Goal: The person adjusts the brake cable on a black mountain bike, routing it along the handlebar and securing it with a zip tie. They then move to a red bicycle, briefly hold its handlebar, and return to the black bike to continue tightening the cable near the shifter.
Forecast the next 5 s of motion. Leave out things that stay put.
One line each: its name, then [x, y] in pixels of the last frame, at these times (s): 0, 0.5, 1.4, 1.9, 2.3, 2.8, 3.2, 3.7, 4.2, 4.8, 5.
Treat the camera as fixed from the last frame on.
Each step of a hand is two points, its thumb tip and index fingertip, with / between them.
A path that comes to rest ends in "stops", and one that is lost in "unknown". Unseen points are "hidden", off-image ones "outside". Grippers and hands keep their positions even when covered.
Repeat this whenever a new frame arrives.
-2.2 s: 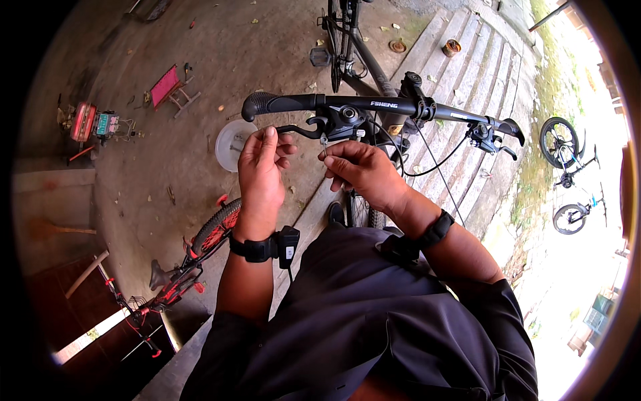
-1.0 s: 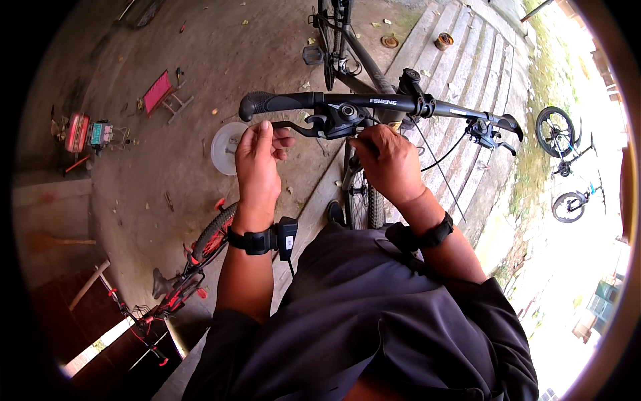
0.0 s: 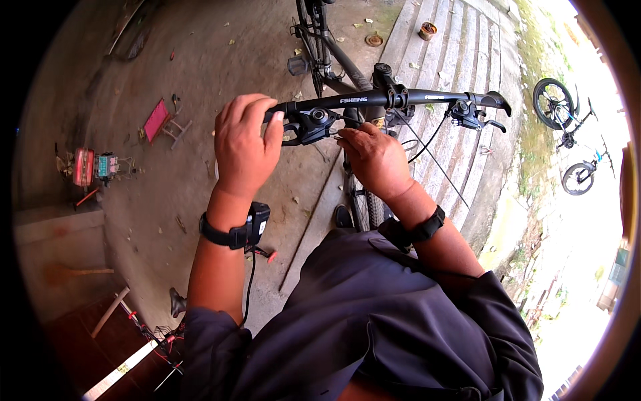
black brake cable: [342, 136] [342, 137] [341, 134] [366, 129] [361, 126] [361, 126] [361, 126] [363, 119] stops
left hand: [278, 115]/[271, 102] [299, 117]/[284, 103] [298, 116]/[281, 104] [296, 118]/[280, 105] [301, 133]/[281, 101] [295, 133]/[276, 102] [350, 156]/[347, 147] [361, 127]/[362, 114] [337, 186]/[336, 174] [315, 260]/[315, 252] [318, 276]/[318, 269]
right hand: [343, 143]/[343, 138] [348, 141]/[350, 139] [348, 139]/[345, 135] [390, 140]/[383, 129] [477, 140]/[479, 129] [490, 101]/[487, 89] [484, 95]/[477, 89] [485, 94]/[479, 88] [484, 96]/[479, 89] [492, 128]/[488, 121] [450, 181]/[451, 175]

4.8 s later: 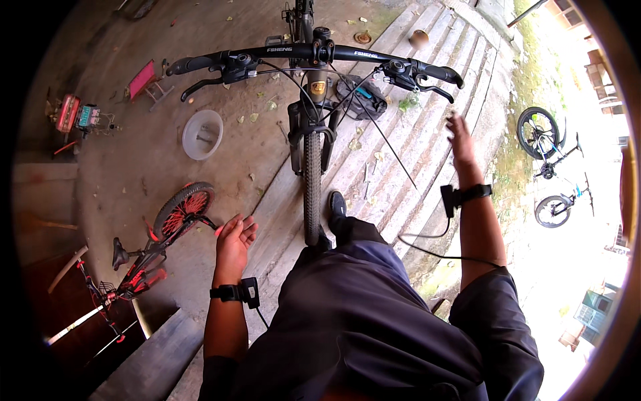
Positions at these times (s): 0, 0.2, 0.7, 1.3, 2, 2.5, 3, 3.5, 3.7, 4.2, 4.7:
black brake cable: [379, 130] [376, 125] [426, 123] [454, 118] [424, 97] [416, 92] [405, 93] [404, 97] [409, 96] [405, 96] [414, 113]
left hand: [240, 221]/[243, 215] [240, 239]/[243, 233] [286, 239]/[288, 233] [288, 231]/[290, 224] [414, 155]/[416, 130] [426, 161]/[426, 153] [433, 173]/[437, 170] [419, 162]/[423, 156] [430, 175]/[436, 169] [406, 169]/[410, 162] [406, 178]/[406, 168]
right hand: [451, 117]/[449, 114] [400, 169]/[404, 166] [435, 167]/[427, 163] [440, 163]/[436, 155] [427, 163]/[426, 142] [425, 161]/[412, 125] [381, 151]/[371, 132] [375, 154]/[368, 136] [380, 150]/[376, 133] [385, 156]/[381, 134] [424, 201]/[423, 174]

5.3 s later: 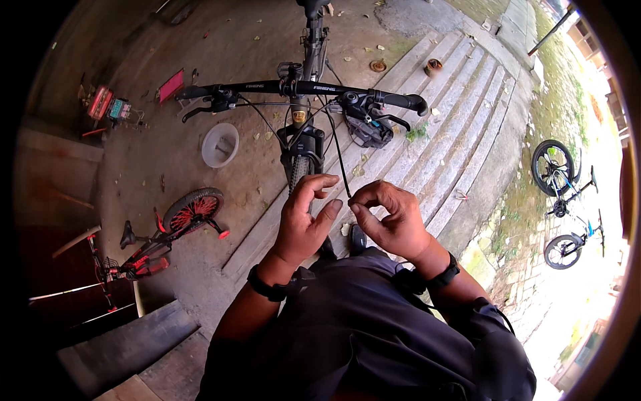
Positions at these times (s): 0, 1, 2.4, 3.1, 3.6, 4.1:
black brake cable: [337, 145] [328, 148] [314, 116] [315, 117] [317, 118] [319, 127]
left hand: [337, 198]/[336, 184] [351, 184]/[340, 171] [330, 126]/[321, 124] [333, 119]/[335, 123] [332, 123]/[330, 126] [340, 130]/[333, 128]
right hand: [357, 209]/[358, 204] [369, 190]/[368, 184] [381, 118]/[379, 106] [372, 132]/[373, 106] [371, 133]/[372, 106] [378, 133]/[377, 119]

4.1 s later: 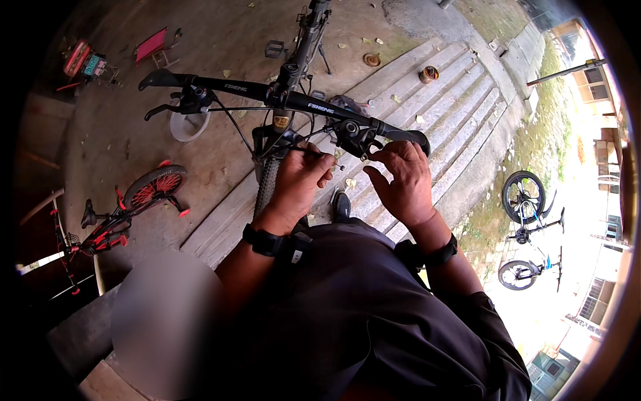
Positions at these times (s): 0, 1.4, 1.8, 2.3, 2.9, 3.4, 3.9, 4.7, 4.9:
black brake cable: [304, 147] [310, 161] [343, 186] [336, 184] stops
left hand: [329, 157]/[320, 151] [351, 172]/[350, 179] [337, 164]/[337, 171] [334, 137]/[336, 141] [335, 145]/[338, 142] [333, 145]/[335, 151] stops
right hand: [371, 171]/[375, 157] [371, 183]/[369, 175] [374, 182]/[374, 177] unknown

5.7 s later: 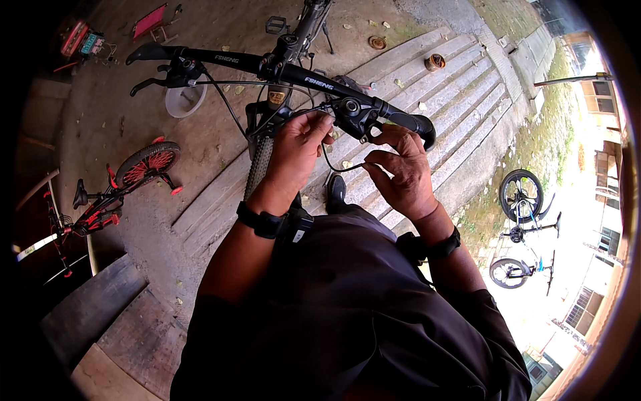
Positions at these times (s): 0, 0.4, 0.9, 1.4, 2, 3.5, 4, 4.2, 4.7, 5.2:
black brake cable: [329, 163] [320, 133] [321, 138] [318, 135] [320, 133] [330, 139] [335, 136] [335, 136] [325, 141] hidden
left hand: [330, 119]/[332, 121] [348, 162]/[350, 159] [361, 171]/[360, 168] [348, 161]/[349, 162] [351, 152]/[355, 160] [360, 153]/[366, 156] [358, 154]/[367, 154] [358, 153]/[366, 153] [365, 152]/[373, 152] unknown
right hand: [371, 167]/[372, 160] [370, 167]/[371, 158] [371, 167]/[375, 155] [373, 161]/[375, 145] [378, 156]/[378, 143] [372, 145]/[376, 121] [372, 144]/[376, 116] [372, 144]/[375, 117] [376, 142]/[378, 115] [377, 152]/[379, 114]

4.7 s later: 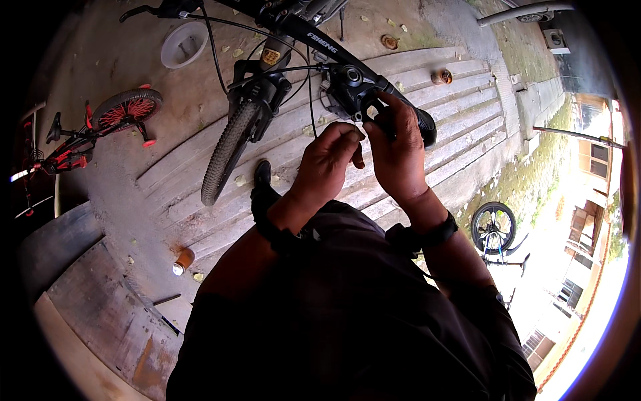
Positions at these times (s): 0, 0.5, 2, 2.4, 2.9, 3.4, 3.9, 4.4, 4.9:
black brake cable: [311, 112] hidden [306, 88] [307, 80] [306, 78] [303, 77] [310, 92] [314, 88] [308, 96]
right hand: [369, 127]/[379, 97] [366, 138]/[380, 97] [390, 128]/[397, 83] [389, 130]/[397, 84] [375, 134]/[398, 85] [367, 134]/[396, 83] [371, 134]/[394, 83] [374, 133]/[396, 83] [377, 136]/[397, 83]

